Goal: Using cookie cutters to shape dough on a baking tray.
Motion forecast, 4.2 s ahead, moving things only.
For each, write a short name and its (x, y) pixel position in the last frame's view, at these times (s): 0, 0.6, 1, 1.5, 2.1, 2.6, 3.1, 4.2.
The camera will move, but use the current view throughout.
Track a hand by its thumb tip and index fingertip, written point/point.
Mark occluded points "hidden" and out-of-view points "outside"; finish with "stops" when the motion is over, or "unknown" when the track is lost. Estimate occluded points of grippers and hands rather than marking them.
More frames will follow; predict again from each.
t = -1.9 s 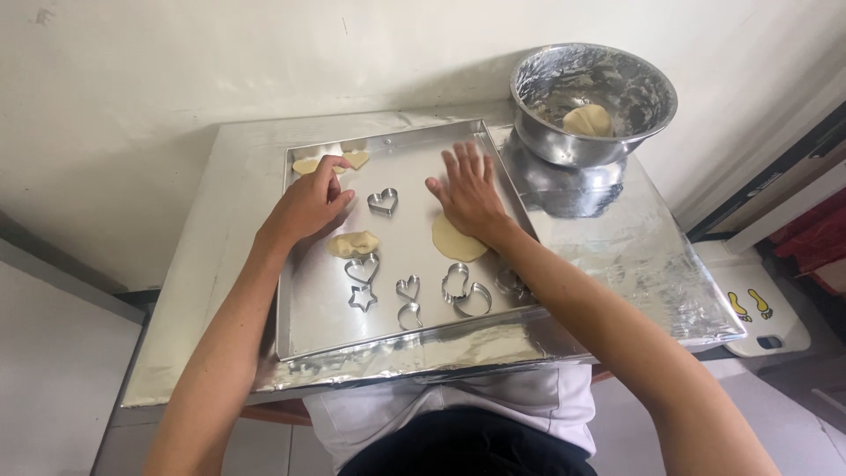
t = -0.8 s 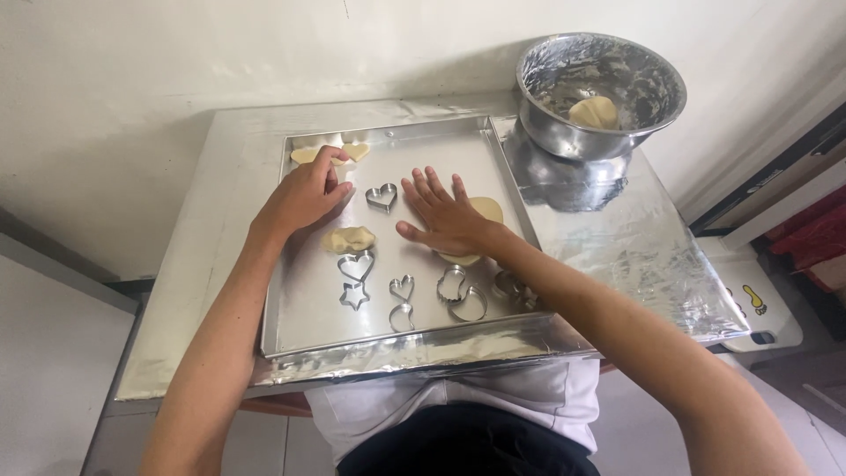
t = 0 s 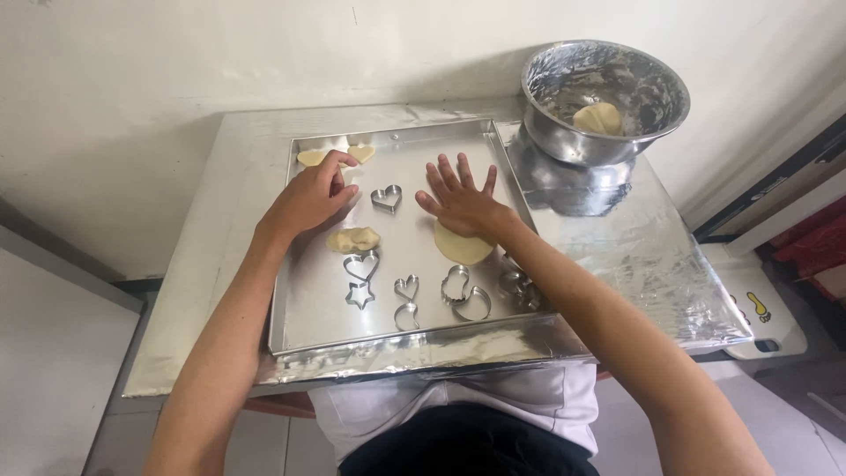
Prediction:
square metal baking tray: (404, 230) (404, 230) (404, 230) (404, 230) (410, 224) (393, 224) (385, 228) (394, 231)
left hand: (350, 193)/(351, 167) (348, 188)/(348, 165) (353, 190)/(353, 167) (374, 257)/(374, 227) (379, 242)/(371, 230) (356, 235)/(357, 220) (494, 186)/(490, 164) (496, 200)/(487, 158)
right hand: (419, 190)/(430, 168) (414, 198)/(429, 165) (450, 140)/(455, 132) (426, 165)/(450, 149) (468, 189)/(454, 173) (473, 159)/(467, 136) (514, 154)/(511, 138) (520, 152)/(508, 138)

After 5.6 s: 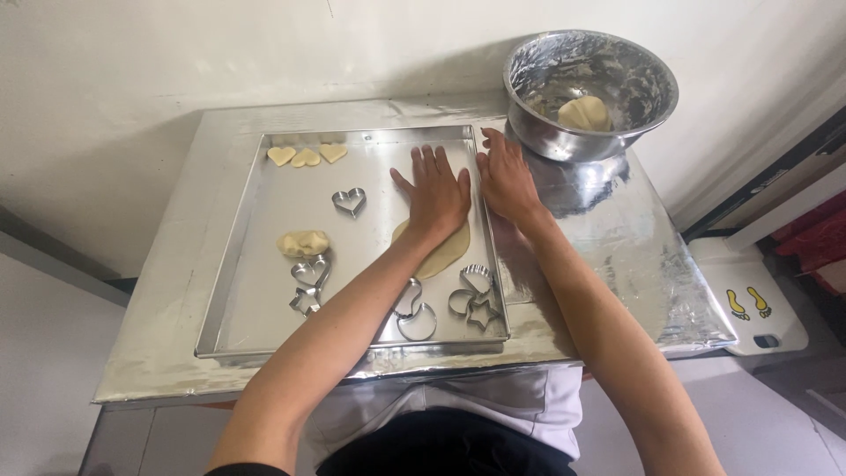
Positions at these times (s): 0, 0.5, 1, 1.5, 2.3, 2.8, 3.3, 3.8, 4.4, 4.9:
flattened dough sheet: (442, 249) (442, 249) (442, 249) (442, 249) (442, 249) (442, 249) (442, 249) (445, 224) (431, 231) (431, 231)
bean-shaped metal cookie cutter: (408, 297) (408, 297) (408, 297) (408, 297) (408, 297) (408, 297) (410, 280) (476, 162) (477, 145) (475, 139)
left hand: (464, 174)/(439, 151) (460, 179)/(447, 159) (461, 200)/(454, 175) (461, 194)/(447, 179) (460, 187)/(442, 162) (398, 177)/(386, 166) (411, 169)/(413, 162) (454, 228)/(449, 199) (458, 239)/(462, 208) (459, 248)/(458, 210)
right hand: (482, 155)/(486, 132) (488, 155)/(489, 140) (473, 164)/(481, 150) (476, 164)/(481, 151) (474, 169)/(474, 153) (436, 275)/(415, 275) (422, 289)/(408, 271) (473, 175)/(478, 157) (469, 160)/(483, 136) (466, 152)/(481, 126)

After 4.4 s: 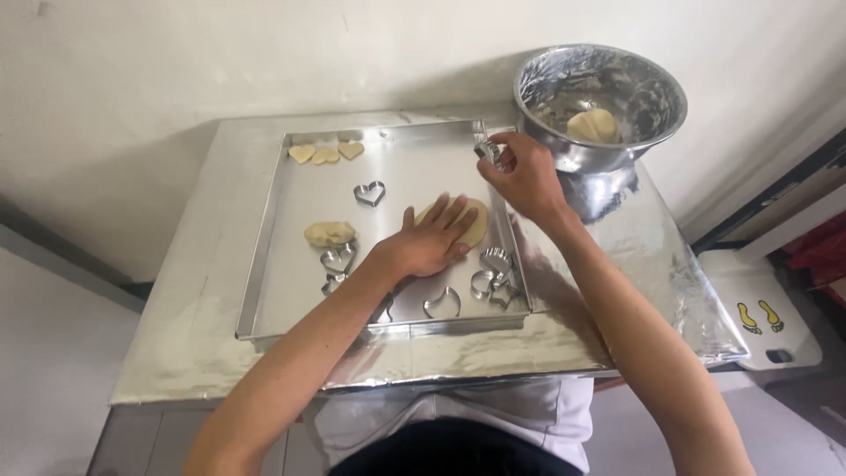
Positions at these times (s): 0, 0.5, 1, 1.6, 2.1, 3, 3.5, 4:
bean-shaped metal cookie cutter: (488, 151) (487, 145) (459, 188) (449, 218) (451, 218) (449, 225) stops
left hand: (468, 243)/(471, 213) (468, 252)/(467, 215) (426, 242)/(428, 203) (424, 241)/(426, 215) (423, 236)/(418, 215) (424, 239)/(430, 215) (427, 238)/(433, 216) (430, 242)/(438, 225)
right hand: (479, 166)/(493, 142) (477, 158)/(492, 133) (453, 199)/(461, 181) (433, 235)/(452, 212) (436, 235)/(456, 212) (454, 247)/(452, 212) stops

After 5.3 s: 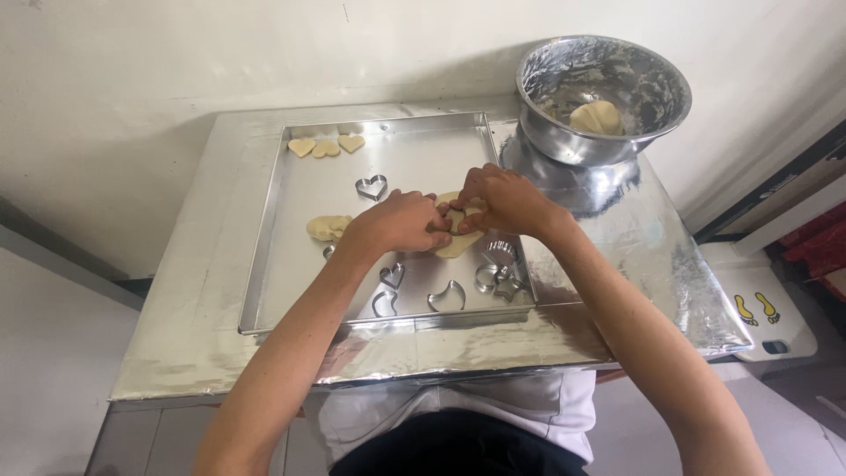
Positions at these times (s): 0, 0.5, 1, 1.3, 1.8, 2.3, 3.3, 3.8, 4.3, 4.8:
left hand: (439, 241)/(440, 237) (443, 244)/(435, 243) (430, 203)/(438, 198) (403, 166)/(409, 153) (409, 160)/(407, 147) (411, 155)/(406, 145) (406, 153)/(397, 138) (423, 172)/(430, 165) (443, 227)/(441, 210) (440, 227)/(443, 210)
right hand: (463, 234)/(463, 211) (462, 234)/(465, 212) (459, 237)/(458, 206) (434, 209)/(423, 186) (402, 202)/(404, 176) (396, 189)/(404, 165) (395, 196)/(397, 173) (441, 177)/(440, 179) (471, 195)/(457, 189) (467, 192)/(458, 190)

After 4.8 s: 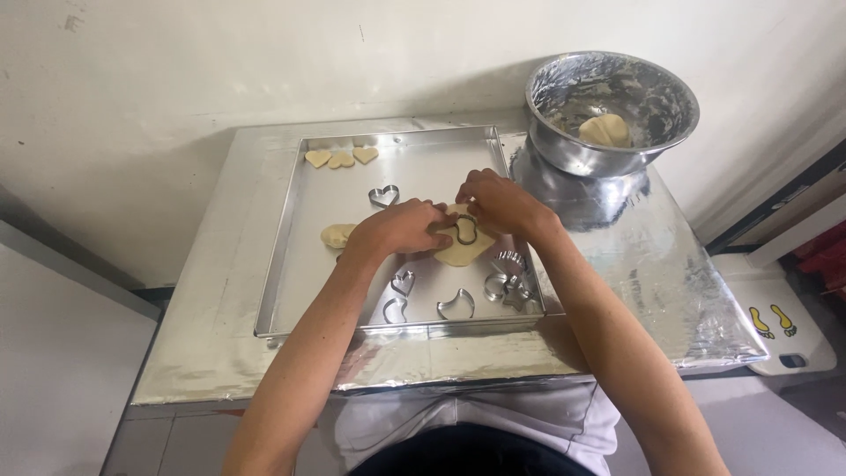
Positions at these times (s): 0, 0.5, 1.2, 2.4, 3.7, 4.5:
flattened dough sheet: (464, 238) (465, 239) (464, 241) (464, 237) (465, 242) (471, 221)
left hand: (447, 243)/(451, 226) (450, 243)/(453, 228) (447, 245)/(456, 227) (445, 216)/(441, 208) (454, 228)/(437, 238) (470, 216)/(453, 212)
right hand: (474, 209)/(465, 206) (473, 210)/(465, 207) (477, 221)/(466, 206) (471, 205)/(469, 196) (478, 215)/(478, 221) (480, 185)/(469, 182)

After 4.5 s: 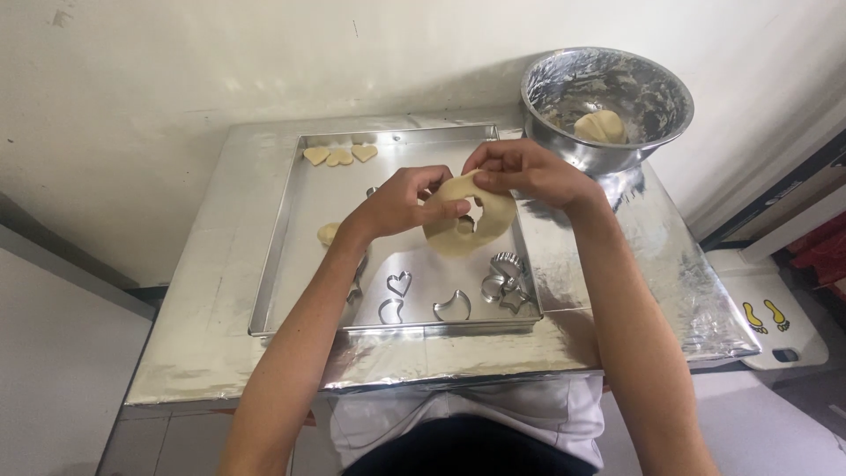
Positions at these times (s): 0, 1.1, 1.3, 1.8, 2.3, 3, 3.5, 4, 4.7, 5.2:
flattened dough sheet: (469, 216) (450, 190) (420, 202) (418, 240) (424, 255) stops
bean-shaped metal cookie cutter: (465, 227) (465, 227) (465, 227) (464, 234) (466, 219) (479, 214) hidden hidden hidden hidden
left hand: (468, 211)/(451, 206) (447, 168)/(430, 186) (442, 168)/(421, 191) (436, 215)/(415, 223) (439, 248)/(438, 225) (427, 232)/(427, 224) (436, 232)/(428, 215) (435, 228)/(432, 215) stops
right hand: (478, 179)/(468, 177) (462, 191)/(455, 176) (462, 216)/(443, 193) (473, 258)/(457, 221) (470, 247)/(464, 217) (500, 234)/(470, 216) (481, 222)/(451, 226) (475, 217)/(448, 219) (471, 230)/(457, 223) (471, 232)/(459, 224)

